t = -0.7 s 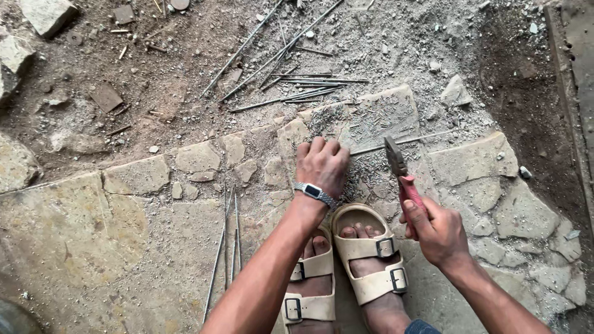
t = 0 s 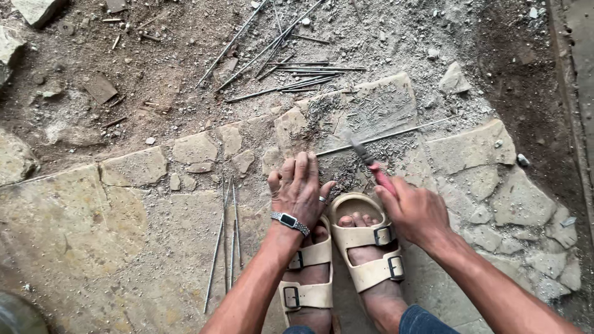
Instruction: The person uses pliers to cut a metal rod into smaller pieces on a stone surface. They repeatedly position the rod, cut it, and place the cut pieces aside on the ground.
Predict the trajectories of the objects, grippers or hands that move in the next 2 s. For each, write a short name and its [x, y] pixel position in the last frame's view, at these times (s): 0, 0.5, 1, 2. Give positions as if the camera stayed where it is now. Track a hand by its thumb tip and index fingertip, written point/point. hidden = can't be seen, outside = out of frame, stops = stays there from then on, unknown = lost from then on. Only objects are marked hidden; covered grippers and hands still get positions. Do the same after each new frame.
red-handled pliers: [374, 169] [368, 176] [370, 171] [409, 161]
left hand: [334, 185]/[312, 154] [333, 184]/[311, 153] [327, 177]/[308, 151] [262, 107]/[271, 102]
right hand: [384, 190]/[392, 192] [372, 193]/[376, 185] [381, 188]/[387, 201] [415, 184]/[424, 185]

